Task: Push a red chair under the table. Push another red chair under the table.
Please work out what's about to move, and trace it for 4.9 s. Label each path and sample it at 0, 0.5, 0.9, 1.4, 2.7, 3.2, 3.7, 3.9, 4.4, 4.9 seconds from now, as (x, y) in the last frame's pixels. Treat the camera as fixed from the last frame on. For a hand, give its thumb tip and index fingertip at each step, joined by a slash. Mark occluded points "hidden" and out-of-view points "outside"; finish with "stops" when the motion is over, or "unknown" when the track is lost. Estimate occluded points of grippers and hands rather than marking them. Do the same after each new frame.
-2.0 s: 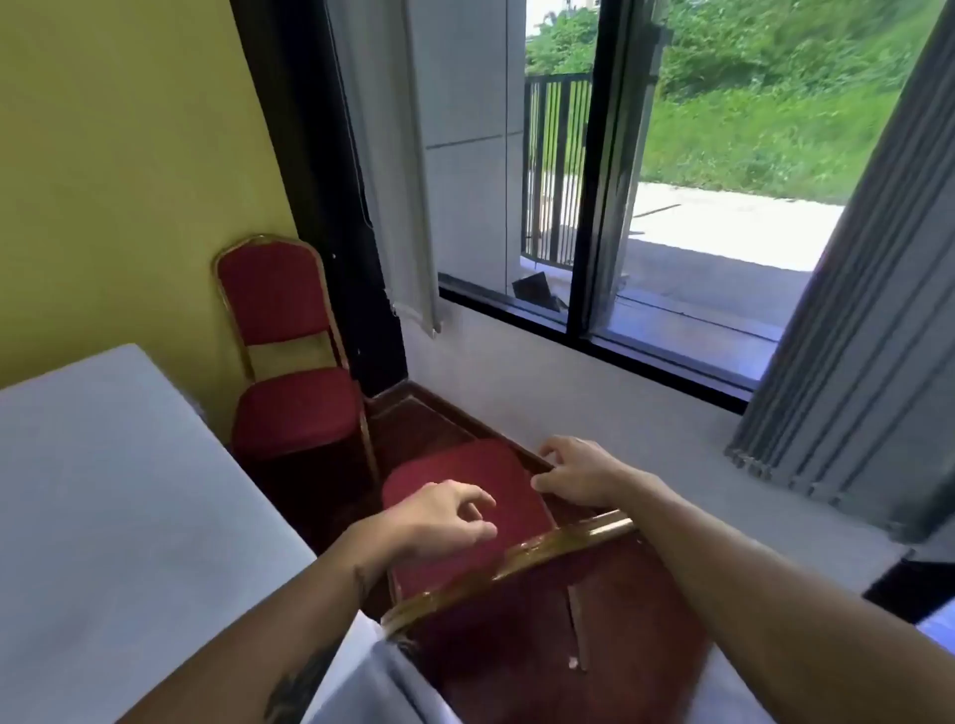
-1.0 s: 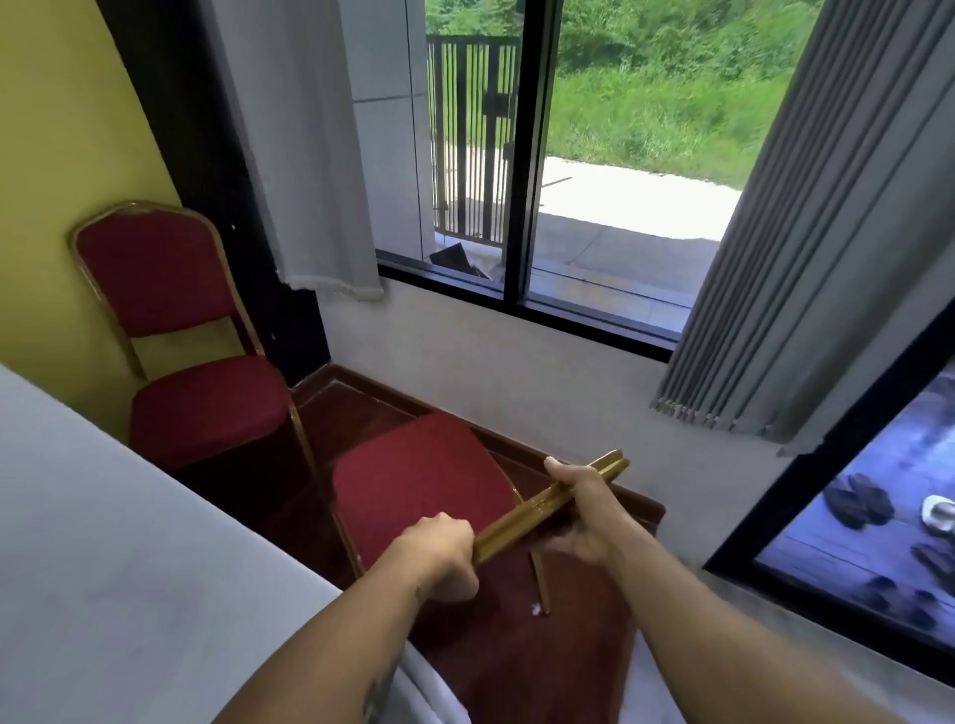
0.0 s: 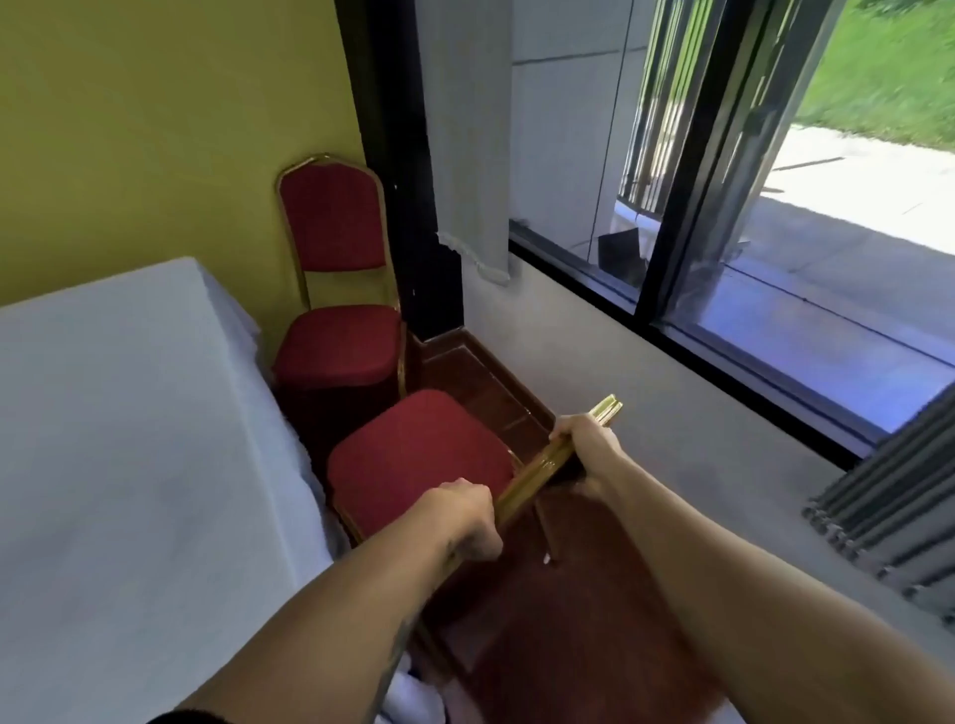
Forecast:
red chair with gold frame: (455, 470) (429, 481) (427, 469) (418, 482) (344, 490) (313, 506) (316, 515) stops
left hand: (487, 545)/(483, 535) (506, 529)/(486, 512) (526, 496)/(507, 489) (554, 452)/(531, 452) (485, 369)/(451, 370) (442, 385)/(410, 381) (368, 308)/(346, 309) (355, 270)/(342, 264) (369, 192)/(367, 193) (345, 143)/(342, 150)
right hand: (549, 440)/(561, 430) (530, 422)/(533, 420) (526, 396)/(521, 389) (526, 367)/(514, 366) (419, 319)/(419, 320) (382, 326)/(385, 331) (380, 281)/(375, 292) (389, 241)/(379, 244) (405, 192)/(396, 192) (367, 171)/(359, 157)

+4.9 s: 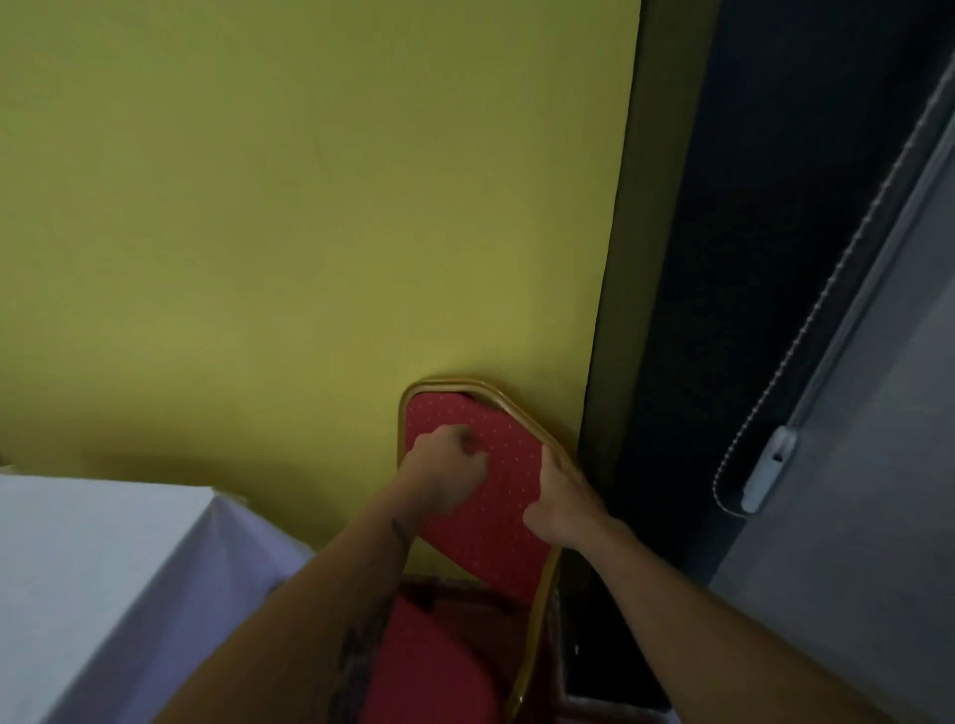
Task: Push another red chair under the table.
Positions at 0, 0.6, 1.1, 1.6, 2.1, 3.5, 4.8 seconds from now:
red chair with gold frame: (470, 552) (496, 596) (465, 647) (355, 654) (374, 707) outside outside
left hand: (483, 451)/(482, 447) (523, 397)/(458, 384) (506, 443)/(441, 414) (473, 607)/(465, 555) (564, 666)/(466, 598) outside unknown
right hand: (524, 508)/(537, 441) (541, 499)/(562, 432) (515, 558)/(524, 513) (521, 531)/(502, 537) (477, 532)/(476, 506) outside outside

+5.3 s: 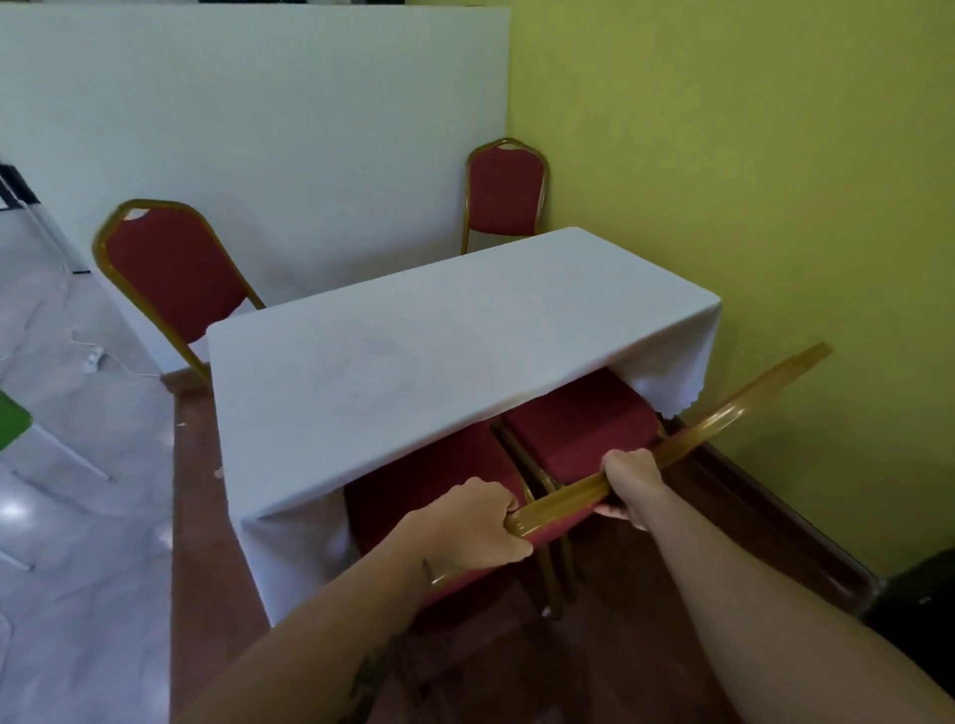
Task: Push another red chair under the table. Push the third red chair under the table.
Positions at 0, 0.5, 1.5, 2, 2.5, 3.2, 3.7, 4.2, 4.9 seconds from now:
red chair with gold frame: (455, 478) (436, 467) hidden hidden hidden hidden hidden hidden (191, 216)
red chair with gold frame: (187, 284) (187, 284) (187, 284) (187, 284) (187, 284) (200, 282) (232, 272) (284, 265) (272, 262)
left hand: (525, 546)/(510, 538) (504, 520)/(481, 524) (78, 300)/(104, 300) (3, 229)/(24, 219) (69, 196)/(75, 190) (138, 212)/(142, 210) (176, 209)/(182, 209) (230, 210)/(240, 216) (234, 213)/(247, 211)
right hand: (605, 467)/(612, 464) (595, 442)/(608, 452) (225, 283)/(229, 270) (116, 245)/(127, 229) (113, 232)/(137, 220) (96, 239)/(146, 225) (140, 237)/(187, 222) (205, 245)/(233, 239) (203, 244)/(206, 244)

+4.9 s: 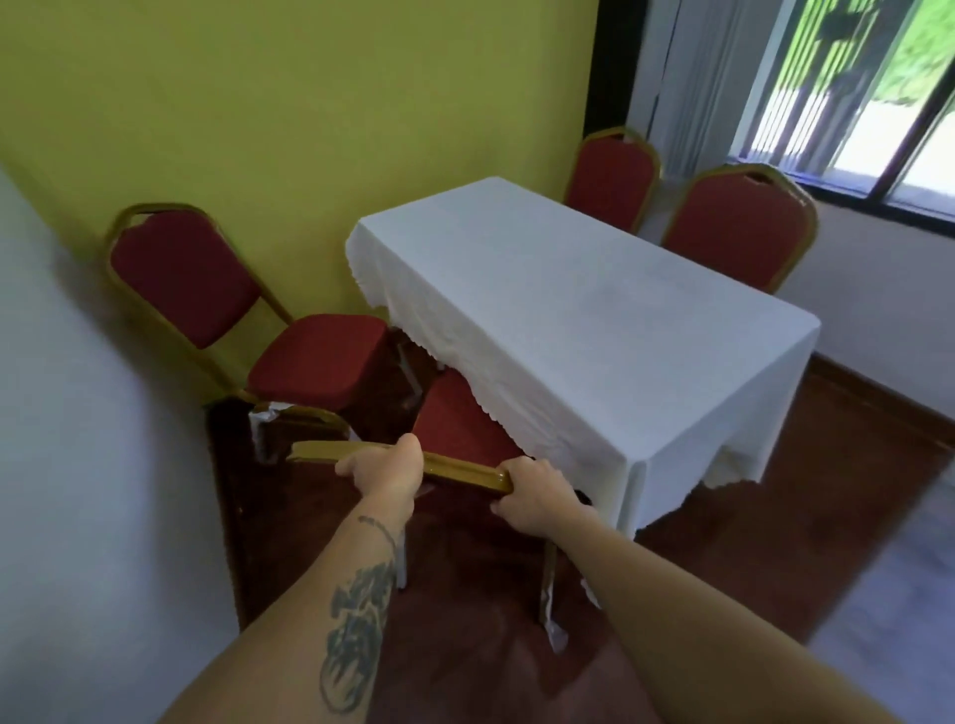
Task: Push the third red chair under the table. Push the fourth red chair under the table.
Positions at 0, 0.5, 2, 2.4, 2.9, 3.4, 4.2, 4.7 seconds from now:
red chair with gold frame: (455, 448) (463, 462) (435, 429) (430, 426) (430, 404) stops
red chair with gold frame: (276, 343) (276, 343) (276, 343) (276, 343) (276, 343) (276, 343) (240, 305) (271, 318)
left hand: (412, 448)/(367, 455) (381, 436)/(325, 442) (341, 340)/(304, 339) (333, 316)/(324, 335) (215, 295)/(217, 294) (110, 267)/(100, 266) (127, 263)/(117, 264) (128, 273)/(120, 273)
right hand: (494, 504)/(496, 496) (444, 522)/(458, 512) (376, 421)/(377, 376) (346, 393)/(365, 359) (270, 305)/(285, 281) (175, 261)/(194, 246) (89, 232)/(155, 233) (104, 255)/(156, 239)

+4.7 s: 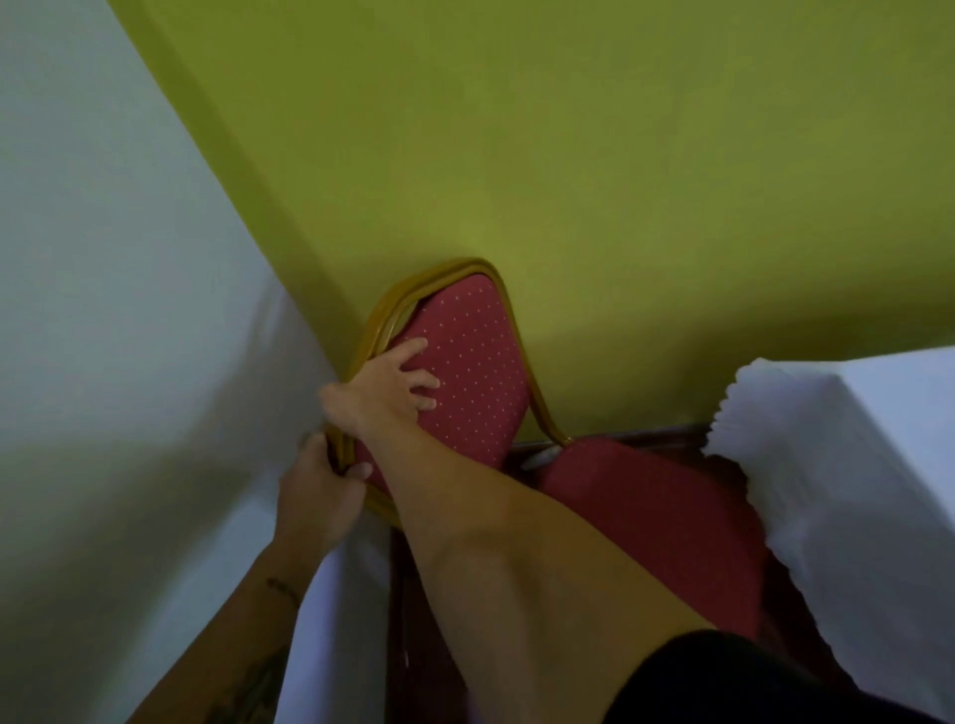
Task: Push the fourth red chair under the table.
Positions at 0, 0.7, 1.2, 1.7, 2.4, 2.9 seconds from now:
red chair with gold frame: (552, 470) (570, 570) (641, 586) (704, 632) (770, 681) (774, 714)
left hand: (364, 464)/(351, 460) outside/(385, 723) outside (680, 681)/(655, 693) outside outside
right hand: (329, 395)/(431, 347) (354, 580)/(432, 505) (453, 698)/(544, 573) outside outside outside

